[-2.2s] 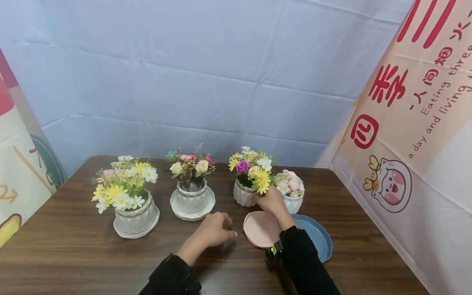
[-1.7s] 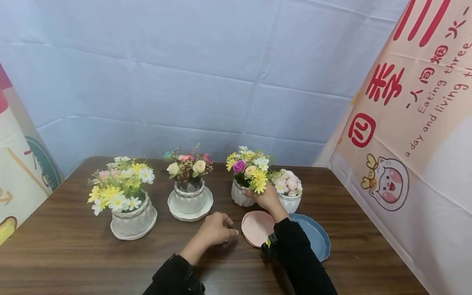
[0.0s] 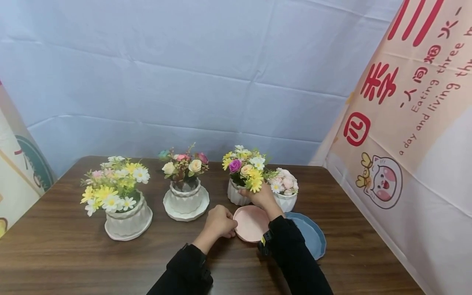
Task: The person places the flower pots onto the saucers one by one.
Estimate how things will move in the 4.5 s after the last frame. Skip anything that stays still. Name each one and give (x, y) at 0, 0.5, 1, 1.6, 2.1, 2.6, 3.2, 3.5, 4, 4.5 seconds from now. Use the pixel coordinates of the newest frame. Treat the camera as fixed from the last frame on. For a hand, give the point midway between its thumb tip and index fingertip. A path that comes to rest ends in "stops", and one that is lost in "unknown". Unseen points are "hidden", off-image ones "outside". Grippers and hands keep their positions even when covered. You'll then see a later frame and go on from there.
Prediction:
pink saucer: (251, 224) (249, 222) (234, 223) (219, 228) (217, 230) stops
white pot with yellow daisies and a purple rose: (242, 178) (242, 178) (242, 178) (242, 178) (242, 178) (242, 178) (244, 171) (242, 176) (238, 183) (231, 194)
left hand: (240, 225) (237, 222) (222, 222) (206, 227) (204, 229) stops
right hand: (249, 186) (248, 186) (248, 186) (248, 187) (248, 186) (247, 183) (247, 176) (246, 179) (243, 186) (235, 200)

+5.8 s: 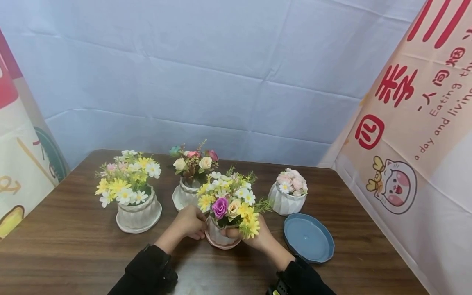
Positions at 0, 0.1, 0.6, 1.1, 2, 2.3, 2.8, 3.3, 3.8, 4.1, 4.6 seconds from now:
pink saucer: (223, 244) (223, 245) (223, 245) (223, 245) (240, 227) (242, 220) (244, 211) stops
white pot with yellow daisies and a purple rose: (227, 210) (226, 211) (226, 211) (226, 211) (242, 196) (244, 189) (244, 182) stops
left hand: (213, 226) (213, 227) (213, 226) (212, 228) (228, 215) (230, 211) (234, 206) stops

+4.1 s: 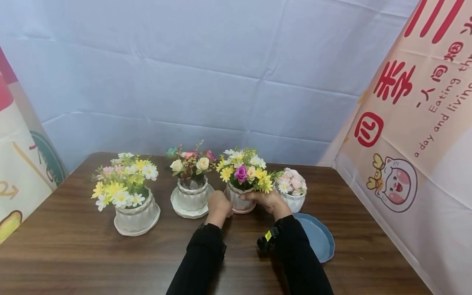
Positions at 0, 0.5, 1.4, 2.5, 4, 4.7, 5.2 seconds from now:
left hand: (235, 206) (235, 205) (238, 213) (242, 224) (272, 225) (279, 222) (283, 205)
right hand: (248, 189) (249, 188) (258, 198) (265, 213) (304, 221) (320, 224) (330, 230)

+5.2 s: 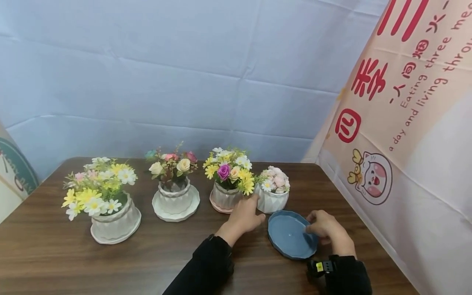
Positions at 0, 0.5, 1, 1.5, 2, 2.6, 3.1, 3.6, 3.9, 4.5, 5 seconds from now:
white pot with pale pink flowers: (273, 190) (273, 190) (273, 190) (273, 189) (273, 189) (274, 189) (274, 189) (273, 188) (274, 189) (276, 187) (286, 197)
left hand: (267, 204) (264, 197) (267, 192) (271, 188) (273, 189) (274, 189) (275, 189) (274, 188) (274, 187) (277, 183) (286, 192)

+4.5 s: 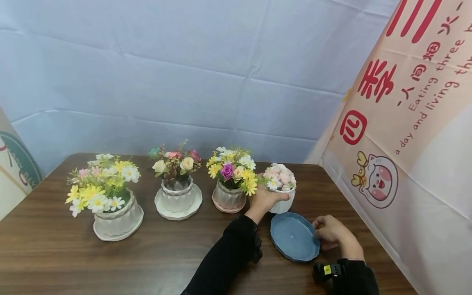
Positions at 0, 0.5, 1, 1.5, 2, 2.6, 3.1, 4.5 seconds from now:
blue saucer: (295, 237) (294, 237) (295, 245) (297, 251) (298, 252) (298, 253) (298, 253) (291, 241)
white pot with pale pink flowers: (280, 188) (289, 198) (297, 210) (302, 216) (303, 222) (302, 222) (302, 223) (293, 212)
left hand: (281, 184) (290, 193) (299, 206) (304, 213) (305, 219) (302, 220) (302, 220) (292, 210)
right hand: (320, 233) (320, 230) (321, 230) (319, 228) (319, 228) (318, 227) (318, 227) (309, 216)

